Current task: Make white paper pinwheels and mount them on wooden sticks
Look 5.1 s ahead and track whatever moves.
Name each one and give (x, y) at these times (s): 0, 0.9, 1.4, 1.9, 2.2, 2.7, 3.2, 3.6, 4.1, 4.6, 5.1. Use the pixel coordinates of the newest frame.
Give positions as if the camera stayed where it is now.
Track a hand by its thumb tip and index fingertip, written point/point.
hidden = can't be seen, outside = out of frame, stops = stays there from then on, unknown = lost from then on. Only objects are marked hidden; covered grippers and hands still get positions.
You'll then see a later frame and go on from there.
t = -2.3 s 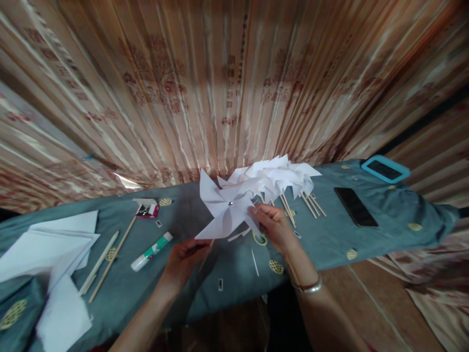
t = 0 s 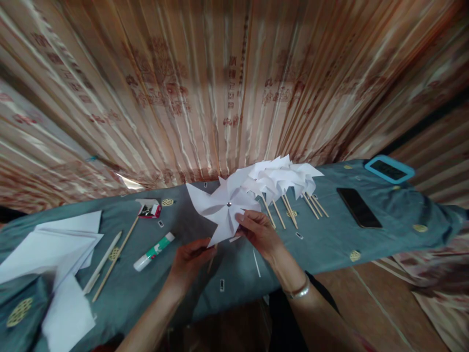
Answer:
white paper pinwheel on a wooden stick: (229, 203) (230, 203) (228, 202) (223, 200) (227, 200) (237, 207) (239, 209) (238, 207) (226, 199) (224, 200) (214, 196)
left hand: (219, 250)/(219, 244) (216, 250)/(216, 244) (215, 248)/(215, 244) (215, 247)/(214, 242) (214, 248)/(214, 243) (221, 254)/(220, 250) (221, 254)/(221, 250) (221, 252)/(221, 249) (218, 248)/(215, 241) (214, 251)/(213, 243) (209, 246)/(208, 240)
right hand: (237, 216)/(239, 224) (252, 209)/(249, 209) (250, 211)/(247, 214) (240, 216)/(239, 218) (245, 212)/(243, 216) (250, 208)/(244, 208) (246, 208)/(244, 210) (244, 208)/(241, 208) (244, 207)/(237, 207) (251, 202)/(250, 201) (234, 216)/(237, 222)

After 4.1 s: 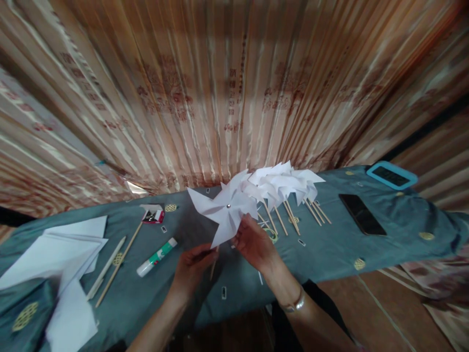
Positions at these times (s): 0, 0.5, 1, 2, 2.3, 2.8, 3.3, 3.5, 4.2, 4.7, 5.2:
white paper pinwheel on a wooden stick: (229, 205) (227, 206) (217, 202) (219, 204) (222, 206) (218, 203) (215, 203) (217, 204) (217, 205) (223, 206) (226, 207)
left hand: (221, 254)/(217, 247) (217, 257)/(216, 249) (212, 252)/(210, 246) (213, 253)/(214, 246) (212, 258)/(212, 251) (209, 253)/(210, 248) (210, 252)/(211, 248) (211, 253)/(212, 248) (212, 253)/(214, 248) (213, 256)/(214, 251) (216, 258)/(217, 253)
right hand: (246, 213)/(240, 214) (253, 209)/(252, 207) (237, 222)/(240, 228) (221, 243)/(225, 250) (254, 214)/(254, 210) (234, 226)/(239, 234) (225, 234)/(229, 241) (221, 237)/(222, 240) (222, 243)/(222, 242) (243, 226)/(235, 227) (241, 224)/(239, 228)

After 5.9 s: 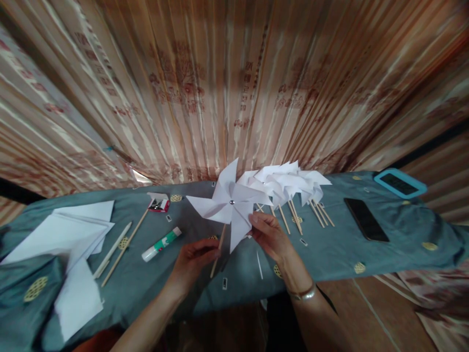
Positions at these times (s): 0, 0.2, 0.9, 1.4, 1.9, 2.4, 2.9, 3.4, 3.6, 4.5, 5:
right hand: (250, 219)/(248, 222) (247, 219)/(247, 222) (239, 225)/(237, 226) (227, 235)/(222, 228) (262, 207)/(259, 203) (255, 213)/(254, 211) (247, 218)/(247, 216) (240, 223)/(239, 220) (235, 224)/(235, 224) (256, 211)/(253, 209) (249, 215)/(247, 216)

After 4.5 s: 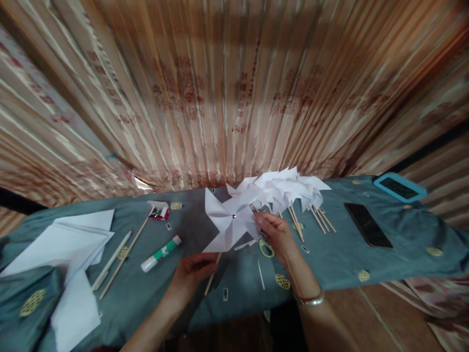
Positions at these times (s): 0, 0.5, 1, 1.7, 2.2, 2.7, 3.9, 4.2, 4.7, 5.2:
white paper pinwheel on a wooden stick: (234, 216) (229, 212) (226, 211) (227, 211) (222, 208) (241, 220) (230, 213) (228, 213) (226, 211) (214, 202)
left hand: (220, 265)/(222, 260) (217, 260)/(216, 255) (218, 259)/(218, 255) (222, 260)/(223, 254) (213, 257)/(212, 250) (226, 268)/(224, 261) (221, 261)/(219, 255) (221, 260)/(219, 255) (222, 260)/(222, 254) (218, 254)/(216, 247)
right hand: (256, 219)/(253, 216) (249, 223)/(247, 223) (242, 227)/(240, 226) (231, 234)/(230, 236) (263, 222)/(260, 235) (266, 214)/(259, 213) (245, 226)/(243, 228) (241, 228)/(240, 230) (233, 232)/(231, 235) (220, 241)/(218, 244)

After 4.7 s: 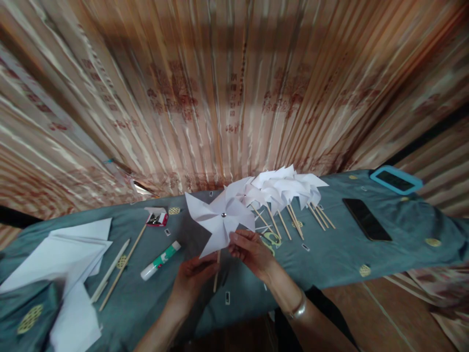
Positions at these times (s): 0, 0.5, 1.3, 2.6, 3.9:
white paper pinwheel on a wooden stick: (224, 214) (211, 206) (239, 226) (228, 218) (248, 232)
left hand: (222, 265)/(222, 258) (218, 258)/(215, 252) (229, 278)/(228, 273) (223, 270)/(220, 263) (229, 282)/(230, 275)
right hand: (232, 235)/(230, 238) (219, 245)/(217, 248) (258, 218)/(253, 216) (240, 230)/(241, 227) (267, 230)/(261, 224)

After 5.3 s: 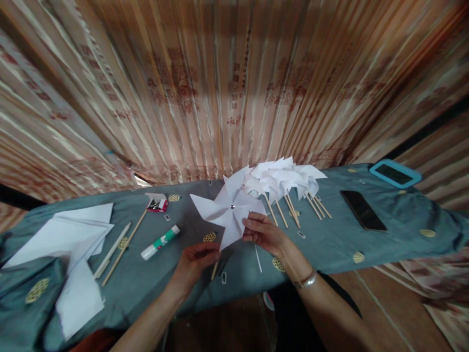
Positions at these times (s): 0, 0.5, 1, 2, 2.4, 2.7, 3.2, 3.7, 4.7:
white paper pinwheel on a wooden stick: (232, 206) (226, 208) (210, 197) (226, 211) (222, 210) (221, 210) (217, 208) (216, 207) (218, 211)
left hand: (223, 254)/(222, 248) (223, 256)/(223, 248) (209, 246)/(209, 239) (215, 262)/(216, 256) (214, 260)/(214, 254) (215, 259)/(214, 253) (214, 258)/(214, 250) (209, 260)/(208, 253) (207, 262)/(208, 256)
right hand: (244, 222)/(243, 220) (235, 226)/(234, 226) (233, 228)/(230, 227) (242, 216)/(242, 212) (237, 216)/(235, 215) (235, 218)/(233, 216) (229, 221)/(226, 222) (246, 202)/(243, 204) (234, 216)/(233, 216)

